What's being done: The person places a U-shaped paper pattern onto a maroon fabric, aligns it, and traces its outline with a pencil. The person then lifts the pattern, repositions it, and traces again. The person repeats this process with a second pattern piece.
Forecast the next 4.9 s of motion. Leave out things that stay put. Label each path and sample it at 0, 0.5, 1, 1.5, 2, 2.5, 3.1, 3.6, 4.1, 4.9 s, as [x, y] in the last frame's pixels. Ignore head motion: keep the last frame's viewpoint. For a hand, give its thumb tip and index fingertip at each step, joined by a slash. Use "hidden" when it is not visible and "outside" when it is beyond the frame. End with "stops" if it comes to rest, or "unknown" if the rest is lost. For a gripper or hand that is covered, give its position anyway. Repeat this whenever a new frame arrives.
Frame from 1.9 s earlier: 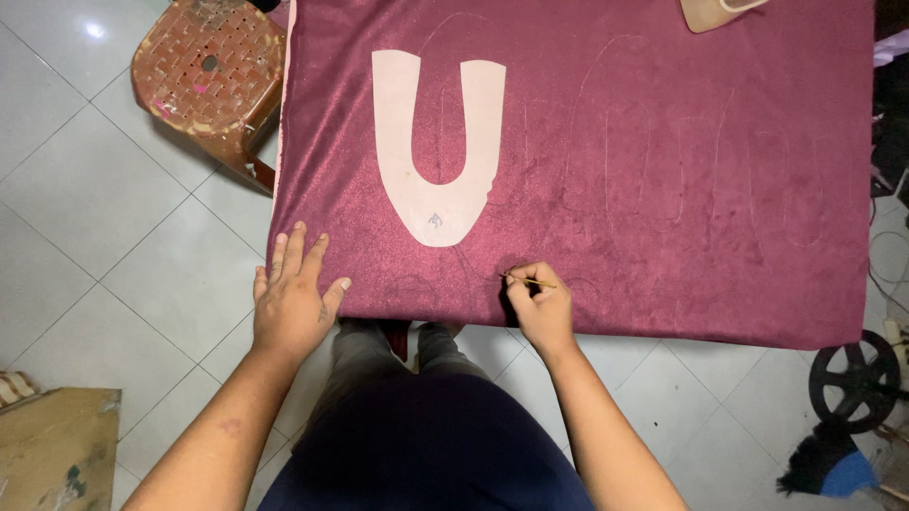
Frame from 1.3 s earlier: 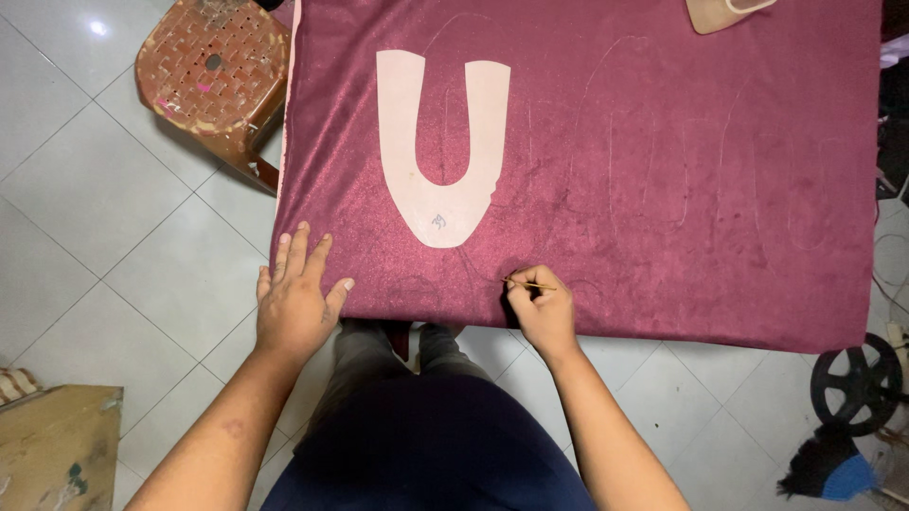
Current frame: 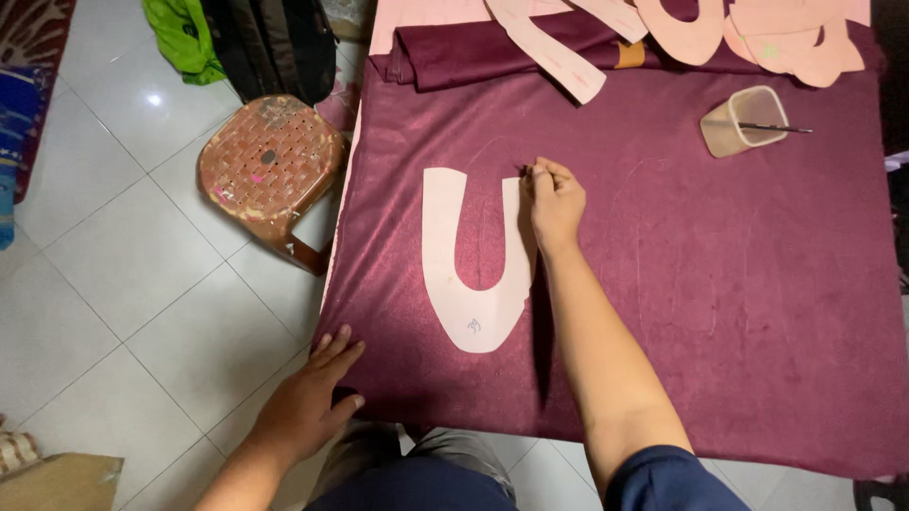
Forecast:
thin gold pencil: [527, 169] [531, 150] [537, 155] [533, 157] [533, 153] [569, 168] [815, 461] [786, 459] [789, 459] [770, 448]
maroon fabric: [611, 248] [611, 248] [611, 248] [611, 248] [611, 248] [611, 248] [582, 243] [565, 237] [574, 236] [584, 234]
left hand: [360, 401]/[364, 340] [351, 408]/[363, 349] [354, 408]/[363, 349] [357, 407]/[366, 347] [356, 409]/[363, 352] [353, 402]/[361, 347] [308, 394]/[301, 388] [287, 388]/[276, 387] [285, 386]/[276, 392] [305, 380]/[306, 394]
right hand: [539, 161]/[535, 157] [534, 143]/[531, 142] [535, 148]/[532, 149] [534, 152]/[530, 152] [534, 147]/[529, 146] [572, 162]/[561, 157] [784, 432]/[797, 461] [766, 436]/[757, 454] [763, 439]/[759, 450] [743, 426]/[742, 442]

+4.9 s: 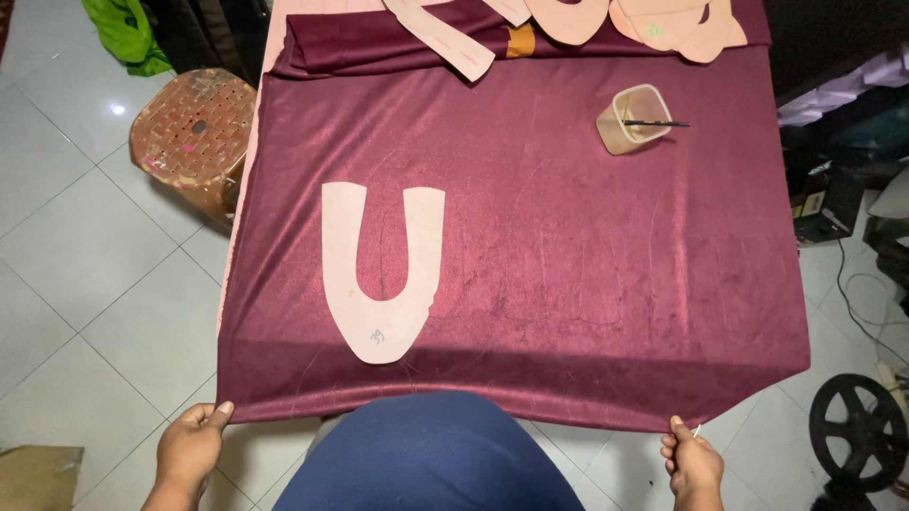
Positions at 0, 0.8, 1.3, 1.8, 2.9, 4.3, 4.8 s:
thin gold pencil: [696, 430] [630, 340] [587, 282] [591, 308] [459, 275] [581, 59] [544, 1]
maroon fabric: [514, 234] [526, 206] [527, 203] [528, 198] [519, 180] stops
peach U-shaped paper pattern: [570, 18] [570, 18] [570, 18] [570, 18] [570, 18] [545, 24] outside
grey U-shaped paper pattern (41): [433, 28] [433, 28] [433, 28] [433, 28] [433, 28] [433, 28] outside
left hand: [232, 398]/[235, 412] [236, 329]/[222, 314] [242, 307]/[251, 317] [230, 326]/[241, 332] [351, 281]/[346, 245] [354, 171]/[350, 138] [353, 176]/[351, 139]
right hand: [672, 410]/[671, 426] [630, 387]/[624, 403] [566, 286]/[588, 262] [577, 305]/[596, 286] [448, 288]/[452, 259] [558, 60]/[562, 66] outside

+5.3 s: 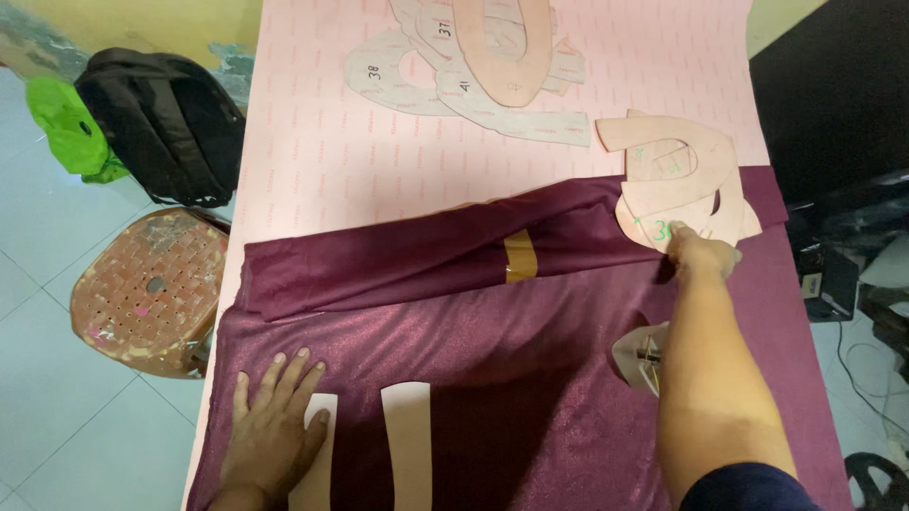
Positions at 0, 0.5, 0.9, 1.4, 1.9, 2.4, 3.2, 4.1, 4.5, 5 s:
thin gold pencil: hidden hidden hidden [418, 242] [361, 155] [366, 80] [448, 121] [438, 352] [433, 468] [439, 473]
white U-shaped paper pattern (black 39): [409, 461] [409, 461] [409, 461] [409, 461] [409, 461] [409, 461] [409, 461] [409, 461] outside outside
maroon fabric: [518, 376] [518, 376] [518, 376] [528, 350] [503, 332] [448, 303] [472, 294] [469, 294] [469, 294] [480, 326]
stack of peach paper patterns: [682, 190] [671, 154] [655, 93] [607, 35] stops
peach U-shaped paper pattern (green 39): [707, 162] [703, 136] [684, 103] [660, 43] stops
left hand: [325, 413]/[320, 357] [324, 416]/[316, 361] [324, 414]/[313, 367] [325, 418]/[320, 363] [334, 412]/[324, 362] [338, 408]/[326, 359] [334, 411]/[324, 361] [340, 405]/[334, 352] [336, 403]/[332, 352] [332, 254]/[329, 213]
right hand: [678, 214]/[720, 239] [673, 201]/[673, 214] [641, 143]/[640, 139] [424, 266]/[415, 238] [355, 176]/[367, 167] [356, 92]/[357, 79] [444, 119]/[453, 121] [332, 215]/[341, 203] [416, 477]/[438, 425] [427, 468]/[443, 429]

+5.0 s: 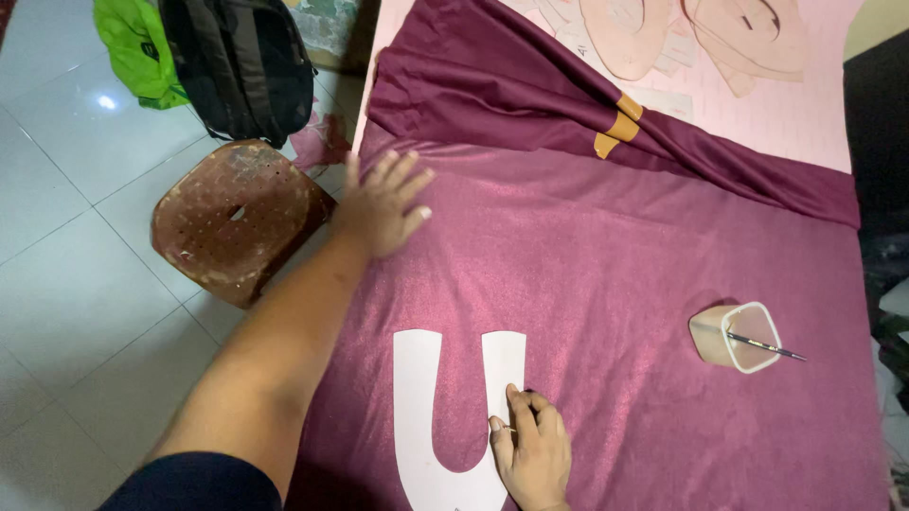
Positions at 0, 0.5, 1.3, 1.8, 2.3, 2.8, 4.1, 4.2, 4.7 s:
thin gold pencil: [507, 429] [521, 451] hidden hidden hidden hidden [495, 337] [491, 336] [479, 341]
white U-shaped paper pattern (black 39): [457, 483] [467, 487] [592, 428] [598, 464] [585, 469] [621, 477] [413, 369] [406, 370] [399, 385]
maroon fabric: [596, 291] [601, 301] [593, 325] [590, 331] [609, 337] [613, 342] [599, 327] stops
left hand: [432, 208]/[430, 168] [386, 302]/[390, 258] [328, 369]/[312, 347] [318, 394]/[306, 364] [310, 388]/[297, 371] [305, 431]/[280, 405] [335, 342]/[329, 305] [334, 343]/[336, 305] [339, 365]/[337, 328]
right hand: [495, 423]/[513, 388] [491, 447]/[551, 415] [666, 430]/[665, 436] [672, 470]/[668, 469] [646, 463]/[641, 458] [670, 468]/[666, 466] [473, 329]/[479, 325] [468, 331]/[476, 325] [458, 358]/[475, 356]

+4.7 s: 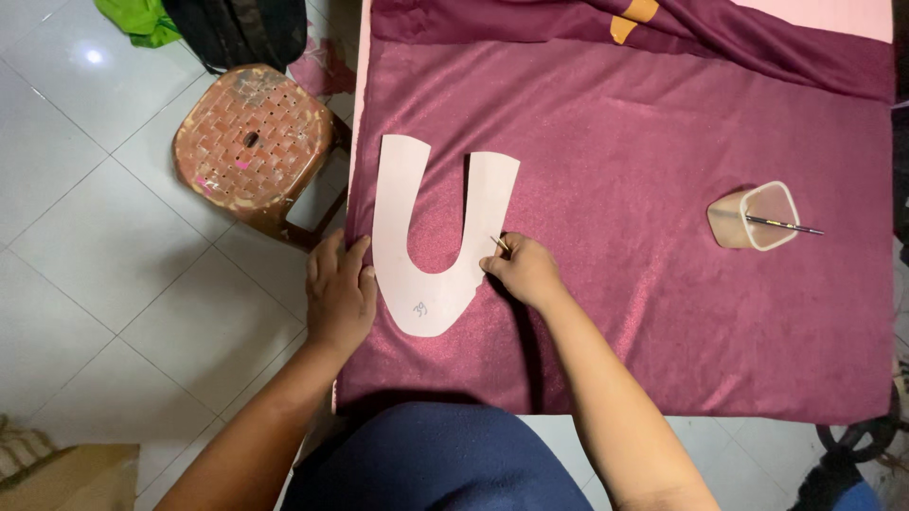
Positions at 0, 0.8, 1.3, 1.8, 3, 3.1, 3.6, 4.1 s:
thin gold pencil: [500, 246] [513, 199] [508, 188] [510, 188] [508, 192] [507, 193] stops
white U-shaped paper pattern (black 39): [429, 284] [429, 286] [423, 296] [424, 294] [422, 300] [420, 300] [438, 310] [434, 319]
left hand: [370, 272]/[365, 238] [355, 240]/[364, 199] [358, 237]/[361, 205] [362, 214]/[363, 187] [402, 168]/[396, 144] [404, 217]/[391, 184] [447, 263]/[443, 219] [473, 274]/[474, 228]
right hand: [481, 262]/[497, 260] [493, 204]/[518, 163] [492, 213]/[497, 163] [489, 211]/[497, 162] [491, 220]/[498, 171] stops

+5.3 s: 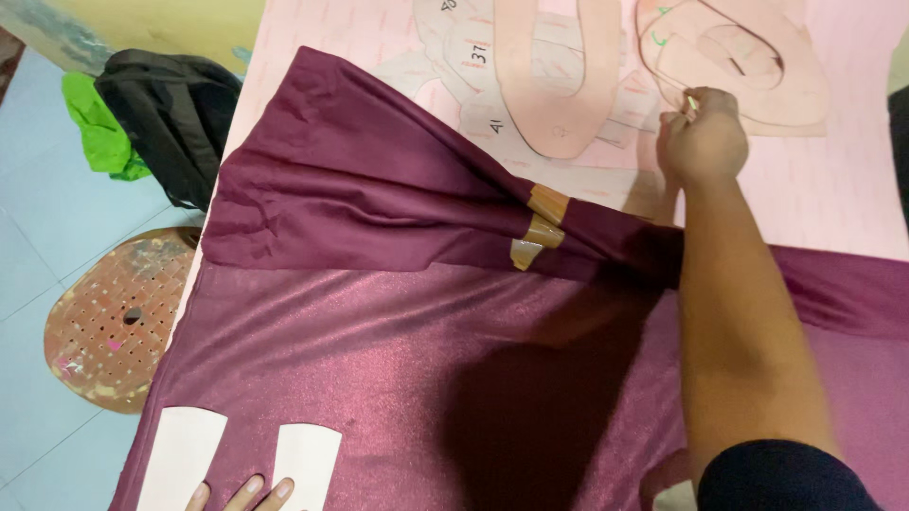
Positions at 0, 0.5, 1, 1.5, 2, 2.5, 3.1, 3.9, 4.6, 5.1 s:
thin gold pencil: [692, 104] [700, 79] [701, 112] [544, 257] outside outside outside outside [441, 501] [442, 501]
stack of peach paper patterns: [731, 60] [697, 49] [721, 120] [721, 120] [721, 120] [721, 120] [721, 120] [721, 120] hidden hidden
peach U-shaped paper pattern (green 39): [784, 85] [755, 56] [769, 115] [565, 266] [318, 437] [347, 413] [369, 399] [371, 399] [345, 359] [342, 367]
right hand: [666, 103]/[690, 81] [663, 102]/[719, 44] [656, 141]/[711, 116] [483, 231]/[495, 239] outside outside/[432, 501] outside/[436, 493] outside/[443, 496] [406, 497]/[416, 494] [403, 504]/[421, 492]

